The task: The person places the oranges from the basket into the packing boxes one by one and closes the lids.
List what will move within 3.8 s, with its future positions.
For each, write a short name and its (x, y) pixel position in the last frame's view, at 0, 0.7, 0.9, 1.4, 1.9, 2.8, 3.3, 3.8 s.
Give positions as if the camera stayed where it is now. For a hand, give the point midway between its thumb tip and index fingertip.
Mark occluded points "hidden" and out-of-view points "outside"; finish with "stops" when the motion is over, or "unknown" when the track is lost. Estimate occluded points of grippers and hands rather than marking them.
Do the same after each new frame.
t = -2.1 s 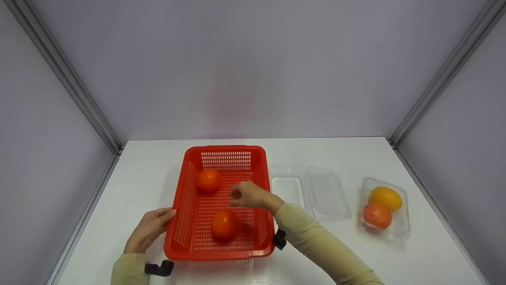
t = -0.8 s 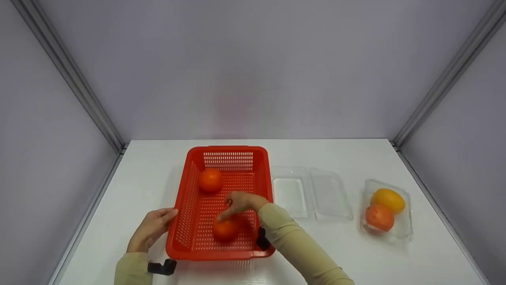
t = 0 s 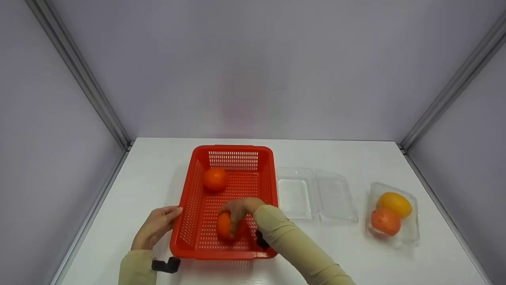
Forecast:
orange: (230, 225) (231, 224) (232, 223) (233, 216) (231, 215) (237, 212) (241, 208) (250, 199)
right hand: (225, 224) (232, 221) (233, 221) (234, 216) (233, 216) (237, 212) (241, 208) (249, 199)

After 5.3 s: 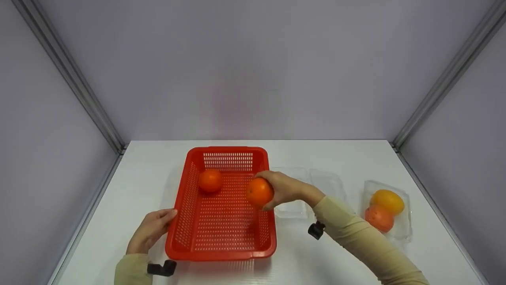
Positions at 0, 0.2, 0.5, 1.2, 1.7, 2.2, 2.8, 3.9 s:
orange: (259, 192) (262, 191) (266, 191) (273, 190) (278, 189) (284, 188) (291, 185) (288, 185)
right hand: (258, 193) (261, 192) (264, 192) (270, 192) (277, 191) (283, 189) (290, 185) (288, 184)

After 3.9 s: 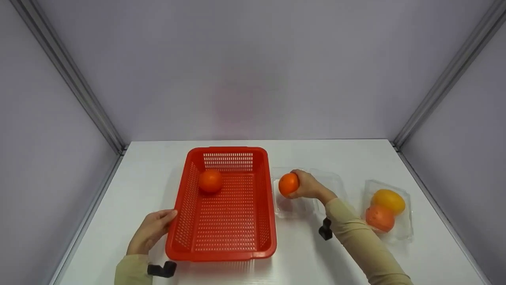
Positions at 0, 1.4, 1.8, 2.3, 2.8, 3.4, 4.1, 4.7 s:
right hand: (289, 184) (287, 180) (286, 184) (289, 184) (291, 181) (294, 181) (291, 194) (283, 202)

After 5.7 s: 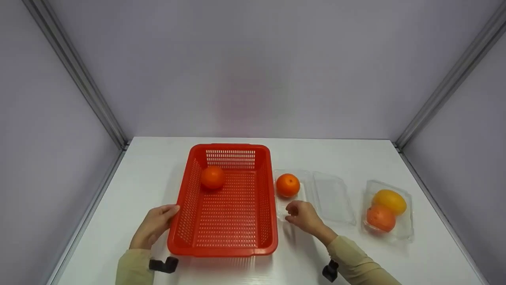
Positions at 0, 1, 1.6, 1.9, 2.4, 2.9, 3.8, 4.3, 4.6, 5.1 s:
left hand: (182, 205) (183, 205) (183, 204) (182, 204) (183, 204) (183, 204) (181, 196) (188, 185) (194, 180) (205, 173)
right hand: (287, 213) (278, 197) (269, 189) (269, 187) (277, 207) (274, 228) stops

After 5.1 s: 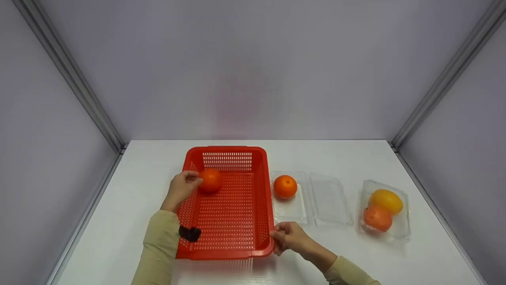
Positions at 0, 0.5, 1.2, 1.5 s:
left hand: (201, 176) (206, 173) (211, 170) (212, 170)

